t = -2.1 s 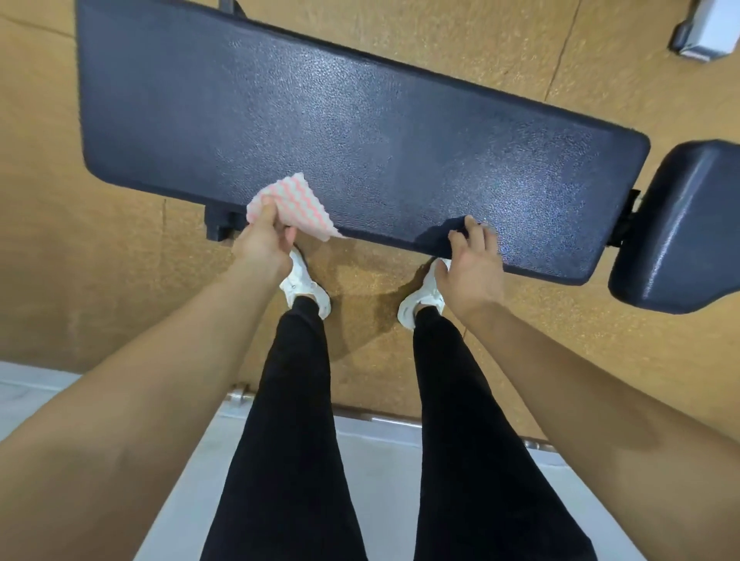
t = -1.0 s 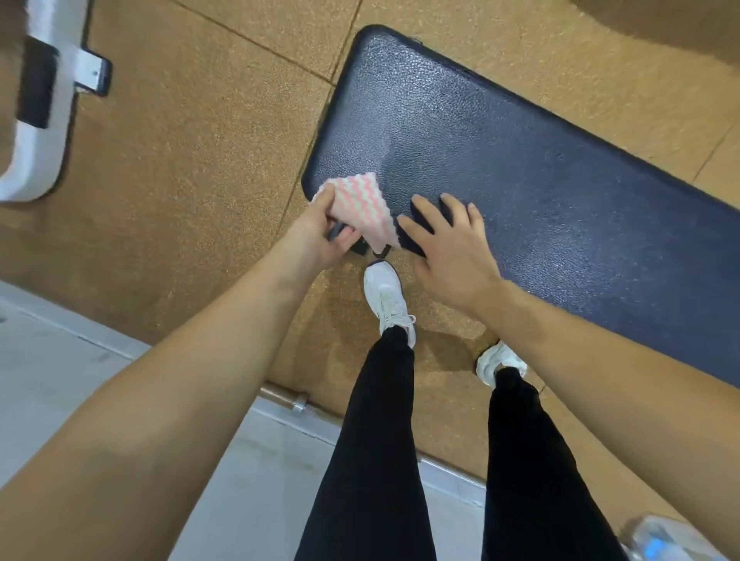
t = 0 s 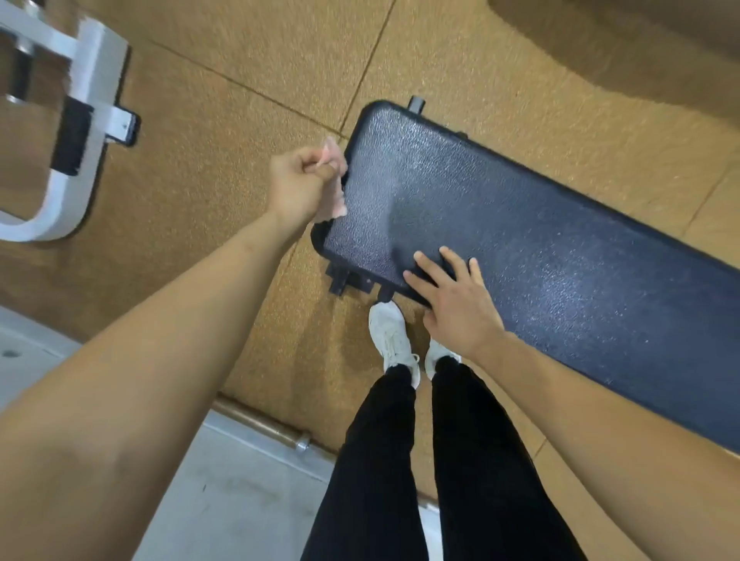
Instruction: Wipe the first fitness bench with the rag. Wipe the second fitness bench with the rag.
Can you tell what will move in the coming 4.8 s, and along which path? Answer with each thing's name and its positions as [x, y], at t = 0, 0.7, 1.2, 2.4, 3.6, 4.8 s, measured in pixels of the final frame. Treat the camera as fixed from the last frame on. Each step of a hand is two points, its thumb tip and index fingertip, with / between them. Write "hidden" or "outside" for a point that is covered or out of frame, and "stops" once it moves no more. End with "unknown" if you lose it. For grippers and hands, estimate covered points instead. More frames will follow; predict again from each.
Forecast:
pink and white striped rag: [332, 180] outside outside outside outside outside
left hand: [332, 170]/[339, 167] outside outside outside outside outside
right hand: [426, 306]/[412, 275] outside outside outside outside outside

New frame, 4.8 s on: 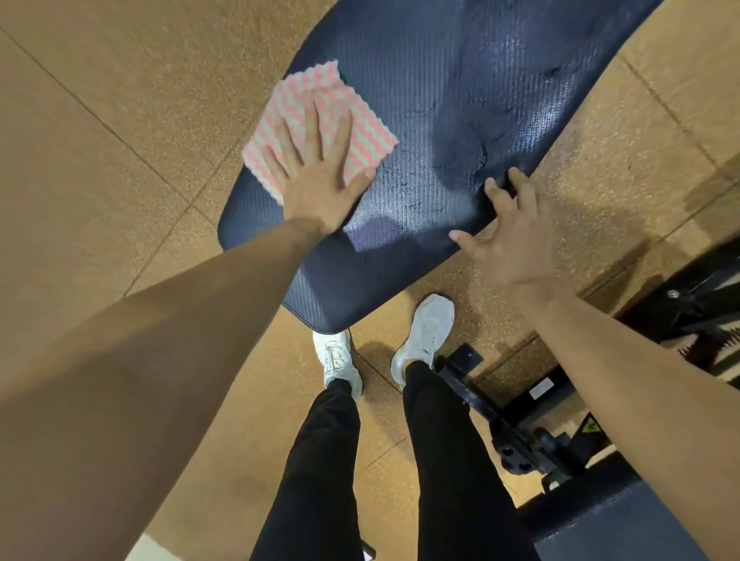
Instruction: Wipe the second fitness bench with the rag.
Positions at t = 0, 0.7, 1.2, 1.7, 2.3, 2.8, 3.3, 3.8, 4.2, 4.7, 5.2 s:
pink and white striped rag: [319, 134] [377, 181] [342, 79] [444, 162] [376, 16] [483, 96] outside [508, 20] [529, 17] outside outside
left hand: [375, 168]/[342, 113] [415, 228]/[408, 170] [389, 115]/[357, 53] [488, 222]/[487, 159] [438, 32]/outside [540, 156]/[541, 88] outside [571, 75]/outside [580, 61]/outside outside outside
right hand: [455, 230]/[495, 181] [496, 222]/[498, 185] [511, 177]/[554, 113] [547, 160]/[564, 110] [543, 135]/[579, 68] [604, 97]/[602, 53] [618, 26]/outside [631, 35]/outside [671, 33]/outside outside outside

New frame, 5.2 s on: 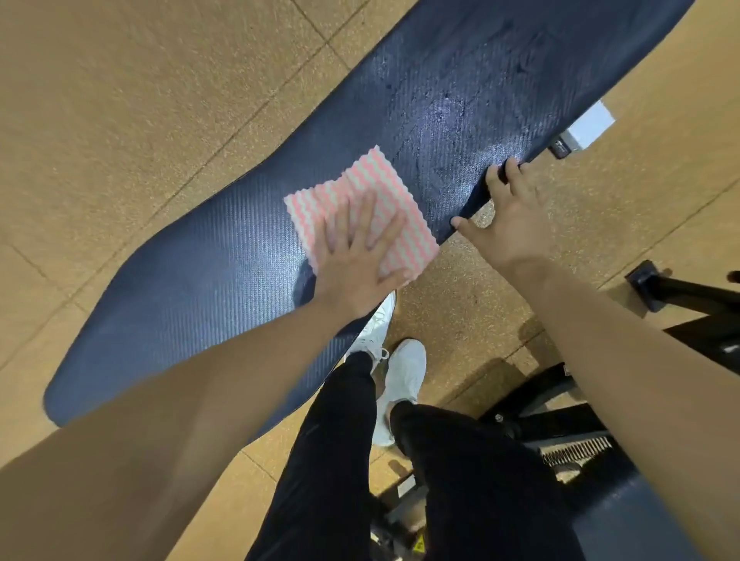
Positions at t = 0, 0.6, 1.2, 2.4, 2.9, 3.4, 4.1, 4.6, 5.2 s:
pink and white striped rag: [361, 220] [345, 128] [409, 187] [459, 150] [443, 37] [510, 92] outside [547, 38] outside
left hand: [410, 271]/[398, 214] [381, 133]/[348, 80] [459, 241]/[449, 186] [505, 198]/[501, 151] [482, 43]/outside [556, 151]/[552, 89] outside [589, 97]/[601, 31] outside
right hand: [456, 214]/[498, 163] [465, 217]/[498, 169] [531, 183]/[543, 145] [559, 157]/[564, 113] [569, 105]/[610, 43] [594, 118]/[611, 47] [600, 110]/[608, 53] [664, 46]/[679, 16] [696, 7]/outside

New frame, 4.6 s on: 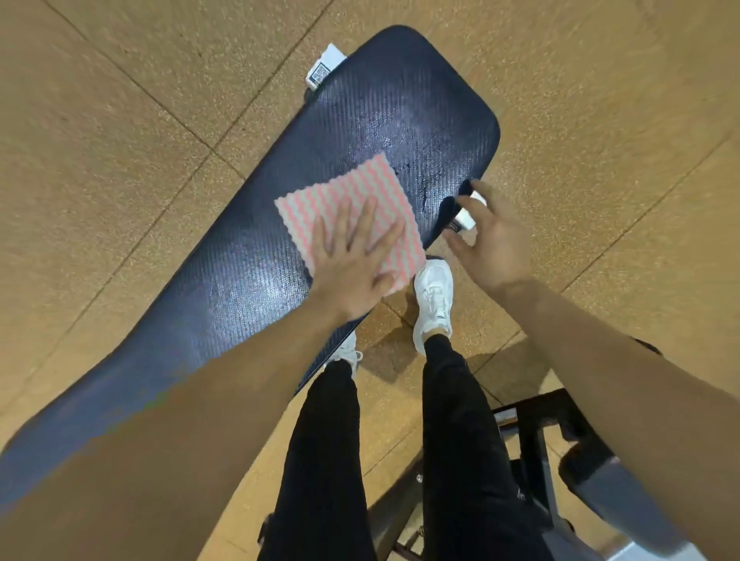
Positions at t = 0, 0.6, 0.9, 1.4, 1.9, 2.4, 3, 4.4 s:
pink and white striped rag: [351, 223] [359, 109] [365, 124] [382, 159] [382, 97] [446, 163] [392, 86] [436, 84]
left hand: [398, 269]/[396, 215] [399, 126]/[380, 68] [415, 173]/[406, 109] [354, 250]/[299, 197] [367, 245]/[297, 188] [370, 244]/[299, 189] [367, 240]/[299, 188] [421, 50]/[421, 46]
right hand: [449, 231]/[462, 199] [475, 192]/[475, 160] [461, 135]/[456, 116] [359, 200]/[348, 149] [359, 133]/[352, 77] [425, 204]/[429, 147] [372, 80]/[393, 23] [446, 85]/[434, 80]

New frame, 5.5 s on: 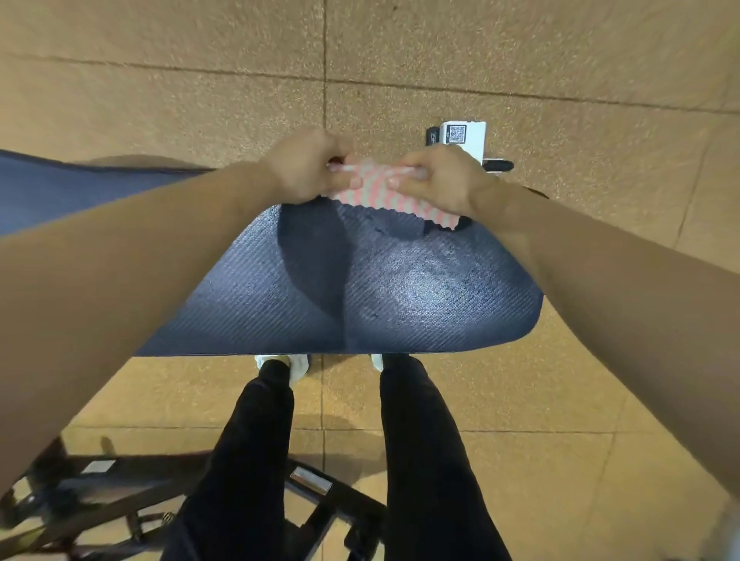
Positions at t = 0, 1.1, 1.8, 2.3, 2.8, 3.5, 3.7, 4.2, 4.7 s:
pink and white striped rag: [387, 191] [363, 195] [280, 185] [144, 199] [53, 197] outside outside outside outside
left hand: [355, 183]/[336, 177] [197, 218]/[165, 168] [166, 224]/[142, 172] [63, 282]/outside [59, 277]/outside outside outside outside outside
right hand: [388, 181]/[395, 178] [350, 211]/[363, 162] [263, 173]/[288, 190] [111, 188]/[142, 192] [14, 182]/[41, 187] outside outside outside outside

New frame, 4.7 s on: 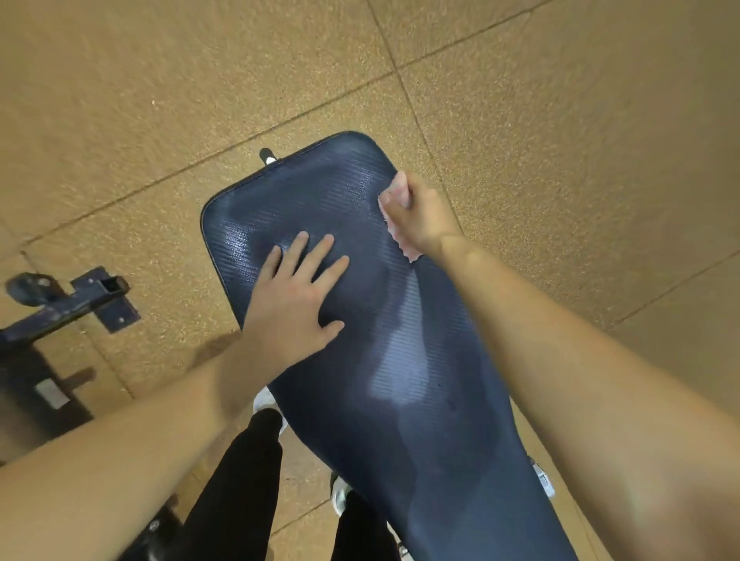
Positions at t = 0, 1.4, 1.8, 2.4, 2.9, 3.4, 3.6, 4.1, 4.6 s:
pink and white striped rag: [398, 215] [298, 183] [244, 219] [269, 323] [296, 384] [364, 468] [365, 470] [388, 491] [410, 477]
left hand: [340, 325]/[339, 257] [296, 190]/[297, 159] [253, 231]/[211, 211] [290, 331]/[258, 343] [315, 393]/[285, 401] [382, 475]/[359, 482] [383, 476]/[366, 477] [409, 506]/[378, 495] [415, 486]/[411, 488]
right hand: [384, 192]/[393, 201] [370, 238]/[388, 193] [377, 247]/[394, 202] [465, 328]/[483, 289] [477, 368]/[497, 330] [480, 441]/[509, 395] [481, 438]/[510, 395] outside/[478, 548] outside/[463, 554]

